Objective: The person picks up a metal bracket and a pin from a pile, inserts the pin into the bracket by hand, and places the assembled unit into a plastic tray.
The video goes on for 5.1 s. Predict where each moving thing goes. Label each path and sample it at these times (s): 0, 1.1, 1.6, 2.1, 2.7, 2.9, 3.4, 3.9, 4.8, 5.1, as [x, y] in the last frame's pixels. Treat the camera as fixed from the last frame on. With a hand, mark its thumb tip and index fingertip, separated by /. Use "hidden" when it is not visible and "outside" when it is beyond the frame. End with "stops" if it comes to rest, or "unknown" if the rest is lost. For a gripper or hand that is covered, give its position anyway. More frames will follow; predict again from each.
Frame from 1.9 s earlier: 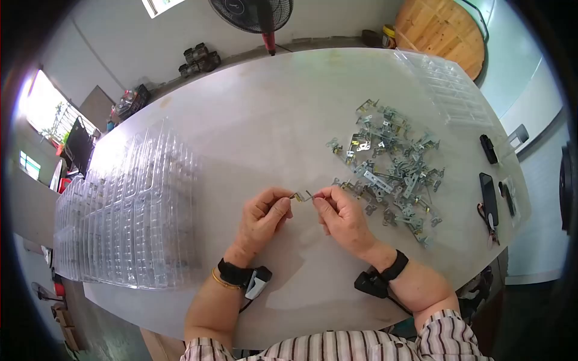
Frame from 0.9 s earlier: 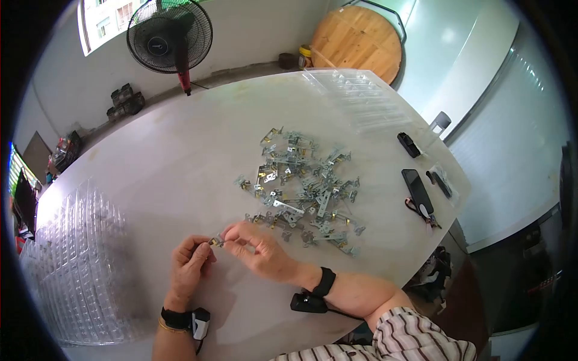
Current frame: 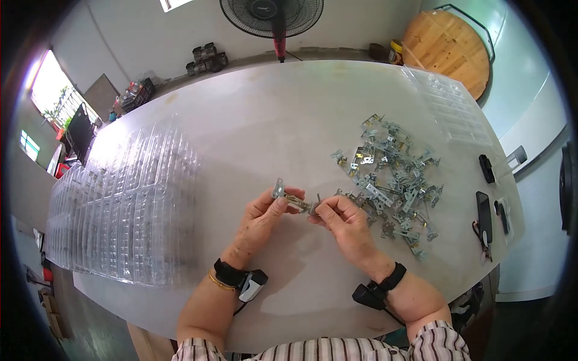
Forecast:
silver metal bracket: [294, 199] [297, 205] [291, 208] [299, 214] [296, 202] [298, 204] [297, 208] [301, 215] [307, 218] [303, 220]
thin metal pin: [319, 199] [308, 210] [308, 210] [308, 214] [318, 202] [312, 205] stops
left hand: [285, 199]/[297, 190] [294, 206]/[296, 209] [294, 209]/[293, 206] [301, 217]/[300, 212] [290, 202]/[298, 208] [290, 202]/[298, 208] [294, 207]/[297, 211] [301, 218]/[300, 216] [310, 228]/[306, 223] [308, 224]/[306, 217]
right hand: [323, 205]/[318, 209] [315, 218]/[316, 221] [315, 218]/[316, 209] [311, 219]/[311, 216] [322, 208]/[320, 211] [320, 210]/[317, 213] [318, 212]/[317, 214] [322, 208]/[313, 215] [319, 211]/[316, 210] [318, 211]/[314, 212]

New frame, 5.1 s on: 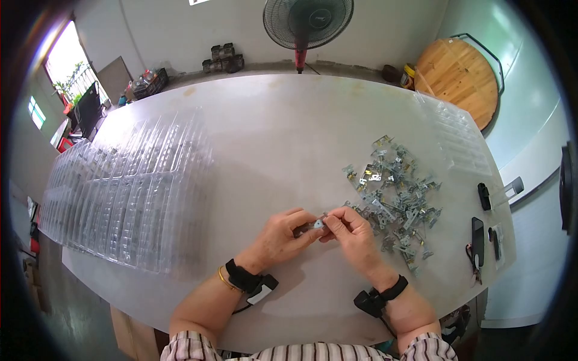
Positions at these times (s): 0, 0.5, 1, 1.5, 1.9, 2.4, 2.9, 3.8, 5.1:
silver metal bracket: [312, 226] [324, 227] [320, 205] [324, 210] [320, 209] [306, 202] [305, 203] [307, 206] [104, 167]
thin metal pin: [324, 216] [338, 205] [324, 214] [320, 223] [316, 225] [320, 216] [320, 215] [322, 214] [323, 212]
left hand: [318, 231]/[316, 224] [315, 225]/[322, 227] [308, 212]/[314, 207] [314, 224]/[317, 210] [312, 221]/[312, 208] [299, 207]/[301, 210] [303, 211]/[296, 213] [298, 213]/[288, 217] [100, 180]/[98, 190]
right hand: [329, 219]/[324, 220] [343, 209]/[337, 209] [329, 219]/[329, 221] [326, 223]/[325, 223] [322, 228]/[322, 229] [326, 222]/[324, 226] [327, 221]/[324, 225] [328, 219]/[326, 225] [328, 216]/[328, 223]

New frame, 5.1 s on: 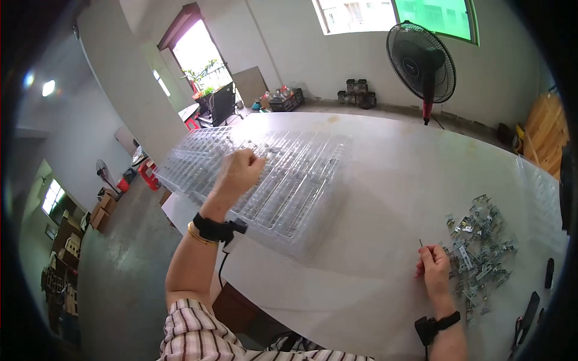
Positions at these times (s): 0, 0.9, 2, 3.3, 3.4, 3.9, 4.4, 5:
silver metal bracket: hidden hidden [469, 256] [410, 236] [408, 241] [412, 236] [408, 236] [412, 241]
left hand: [262, 160]/[255, 166] [243, 183]/[234, 183] [468, 260]/[470, 254] [419, 226]/[417, 231] [418, 231]/[415, 237] [416, 236]/[411, 242] [413, 239]/[407, 240] [415, 244]/[409, 246]
right hand: [423, 247]/[421, 253] [423, 248]/[422, 255] [404, 279]/[404, 277] [423, 251]/[418, 255] [428, 247]/[423, 251] [426, 247]/[423, 249] [426, 247]/[424, 249] [425, 247]/[426, 242]

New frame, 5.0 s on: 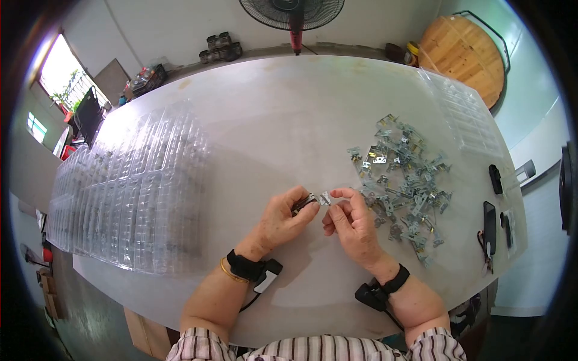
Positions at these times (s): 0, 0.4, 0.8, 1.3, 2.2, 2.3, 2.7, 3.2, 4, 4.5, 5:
silver metal bracket: [312, 199] [312, 204] [321, 210] [304, 207] [319, 210] [322, 210] [326, 224] [307, 221] [311, 193] [309, 201] [310, 201]
thin metal pin: [329, 204] [323, 205] [335, 196] [327, 197] [324, 198] [323, 199] [326, 201] [319, 213] [337, 191] [323, 202] [325, 202]
left hand: [317, 205]/[309, 208] [319, 208]/[310, 210] [323, 213]/[314, 214] [308, 192]/[310, 208] [318, 204]/[314, 218] [319, 206]/[316, 219] [324, 221]/[317, 231] [314, 205]/[314, 223] [303, 191]/[315, 178] [309, 197]/[318, 196] [312, 200]/[318, 198]
right hand: [332, 206]/[331, 197] [329, 209]/[326, 202] [335, 204]/[337, 200] [332, 204]/[331, 204] [335, 205]/[329, 204] [336, 206]/[328, 205] [330, 207]/[326, 211] [326, 217]/[327, 215] [342, 198]/[335, 200] [330, 210]/[329, 211] [332, 210]/[333, 210]

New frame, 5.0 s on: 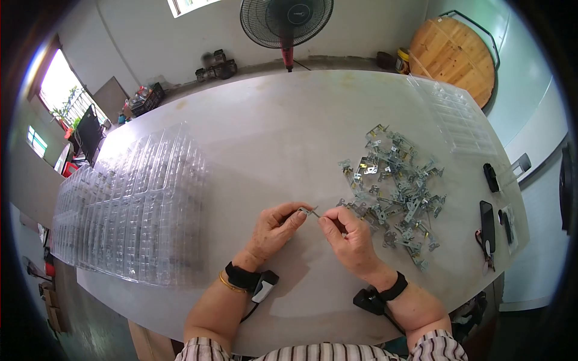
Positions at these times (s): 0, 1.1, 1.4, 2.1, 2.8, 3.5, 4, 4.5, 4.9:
silver metal bracket: [303, 214] [303, 217] [303, 213] [308, 218] [311, 230] [316, 230] [311, 223] [316, 221] [316, 218]
thin metal pin: [316, 214] [328, 204] [320, 210] [317, 213] [315, 219] [323, 207] [320, 214] [328, 206] [335, 200]
left hand: [305, 213]/[310, 211] [305, 216]/[312, 215] [301, 211]/[310, 211] [309, 222]/[315, 218] [316, 234]/[316, 230] [319, 238]/[318, 230] [314, 227]/[313, 217] [309, 217]/[317, 214] [301, 213]/[318, 210]
right hand: [323, 221]/[325, 221] [330, 213]/[330, 215] [324, 217]/[325, 219] [326, 216]/[327, 217] [322, 221]/[321, 223] [326, 215]/[324, 214] [326, 216]/[325, 217] [333, 209]/[330, 210] [339, 203]/[336, 204]

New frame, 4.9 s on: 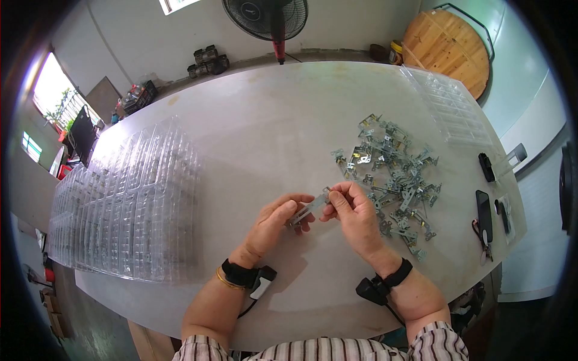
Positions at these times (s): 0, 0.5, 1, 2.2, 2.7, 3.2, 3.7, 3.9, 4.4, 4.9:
silver metal bracket: [310, 208] [306, 219] [308, 233] [295, 200] [299, 204] [307, 213] [298, 201] [296, 199] [294, 202] [309, 209]
thin metal pin: [328, 190] [324, 194] [323, 196] [312, 204] [310, 202] [316, 202] [323, 193] [313, 200] stops
left hand: [294, 203]/[311, 200] [295, 218]/[315, 206] [304, 227]/[325, 225] [291, 201]/[290, 202] [293, 205]/[293, 204] [303, 215]/[299, 217] [296, 203]/[294, 208] [294, 201]/[294, 207] [292, 204]/[290, 205] [299, 210]/[299, 208]
right hand: [332, 192]/[329, 194] [330, 197]/[324, 198] [328, 197]/[321, 201] [318, 207]/[320, 212] [316, 208]/[316, 204] [317, 208]/[319, 209] [326, 198]/[324, 202] [319, 205]/[317, 207] [319, 205]/[318, 209] [324, 202]/[314, 203]

